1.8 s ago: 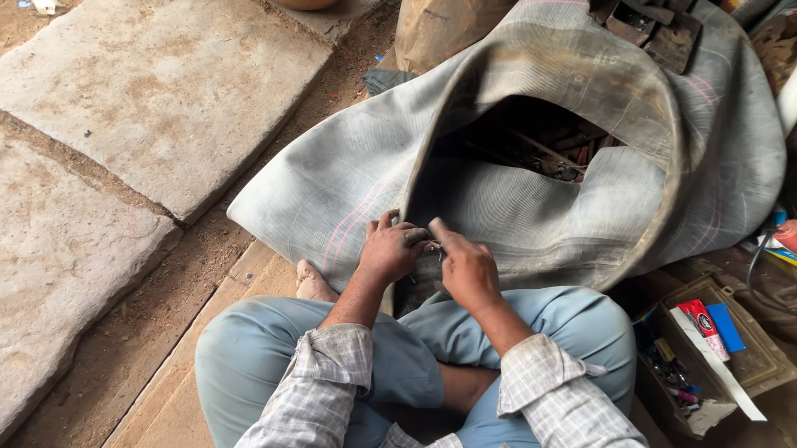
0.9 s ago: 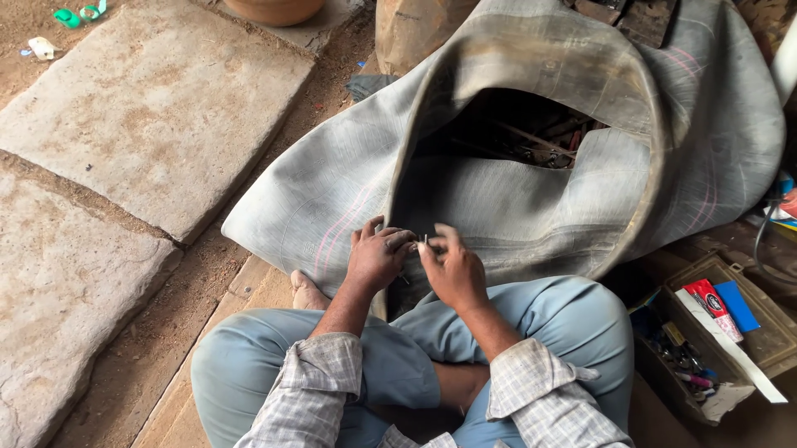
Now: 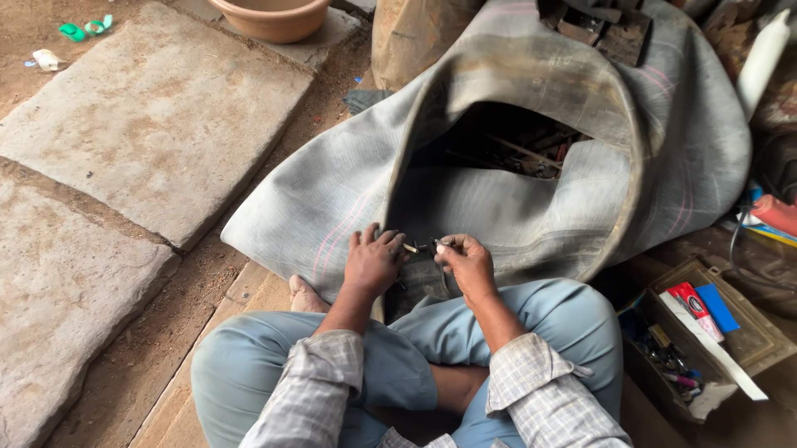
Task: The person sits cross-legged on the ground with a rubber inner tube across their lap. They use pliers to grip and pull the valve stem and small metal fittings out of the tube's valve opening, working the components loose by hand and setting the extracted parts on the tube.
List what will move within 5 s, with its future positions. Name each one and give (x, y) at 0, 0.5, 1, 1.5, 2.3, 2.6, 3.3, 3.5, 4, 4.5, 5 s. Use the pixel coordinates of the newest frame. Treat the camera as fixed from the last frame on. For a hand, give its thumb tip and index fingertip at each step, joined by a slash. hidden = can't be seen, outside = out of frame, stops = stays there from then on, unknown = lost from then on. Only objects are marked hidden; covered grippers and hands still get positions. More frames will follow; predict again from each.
large gray rubber inner tube: (496, 199) (491, 195) (468, 170) (451, 149) (452, 191) (450, 198) (465, 189) (473, 189) stops
small metal valve tool: (435, 249) (426, 248) (420, 249) (420, 244) (439, 237) (430, 218) (428, 230) (429, 235) (425, 239) stops
brass valve stem: (410, 248) (320, 187) (322, 188) (337, 184) (392, 218) (401, 220) (420, 235) (419, 239) (418, 240) stops
left hand: (409, 253)/(404, 237) (334, 191)/(353, 206) (336, 194)/(355, 214) (354, 187)/(366, 209) (395, 223)/(398, 209) (404, 226)/(408, 215) (421, 246)/(419, 239) stops
right hand: (440, 247)/(441, 244) (435, 251)/(435, 246) (432, 248)/(430, 245) (427, 244)/(426, 245) (443, 239)/(441, 233) (435, 221)/(434, 212) (429, 234)/(430, 225) (433, 237)/(434, 231) (429, 243)/(431, 239) (426, 244)/(434, 245) (415, 247)/(429, 237)

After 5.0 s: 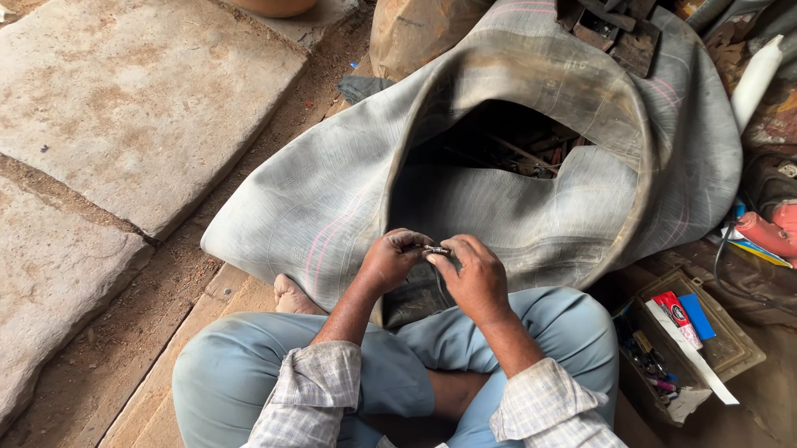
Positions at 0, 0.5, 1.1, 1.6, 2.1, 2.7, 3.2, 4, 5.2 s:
metal pliers: (442, 286) (442, 286) (427, 265) (430, 260) (428, 264) (409, 258) (414, 257) (415, 261) (411, 264)
brass valve stem: (421, 248) (423, 245) (408, 251) (413, 249) (410, 249) (396, 252) stops
left hand: (429, 252)/(431, 245) (423, 249)/(421, 240) (387, 247)/(386, 241) (395, 245)/(391, 241) (389, 249)/(380, 248) (381, 252)/(376, 248) (378, 248)/(373, 244) stops
right hand: (431, 256)/(445, 247) (426, 259)/(445, 231) (419, 239)/(424, 268) (428, 275)/(424, 238) (422, 247)/(424, 267) (399, 260)/(420, 266) (413, 272)/(426, 252) (406, 267)/(427, 267) (414, 275)/(432, 260)

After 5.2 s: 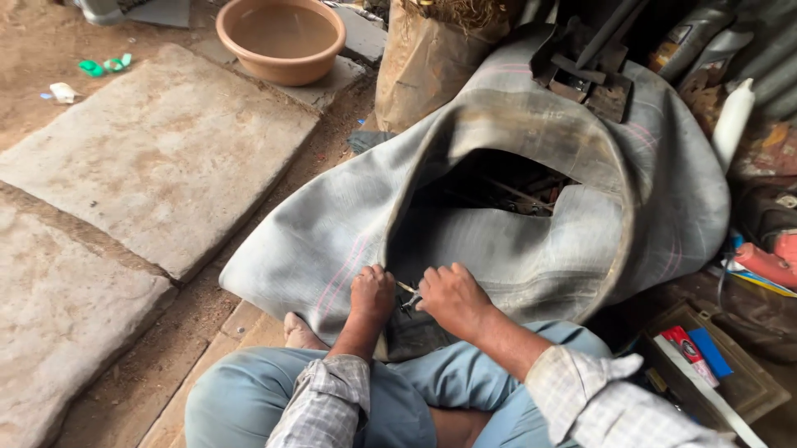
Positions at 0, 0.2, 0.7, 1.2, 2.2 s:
right hand: (417, 310)/(434, 295) (415, 307)/(431, 302) (411, 278)/(418, 300) (411, 302)/(430, 293) (420, 286)/(430, 301)

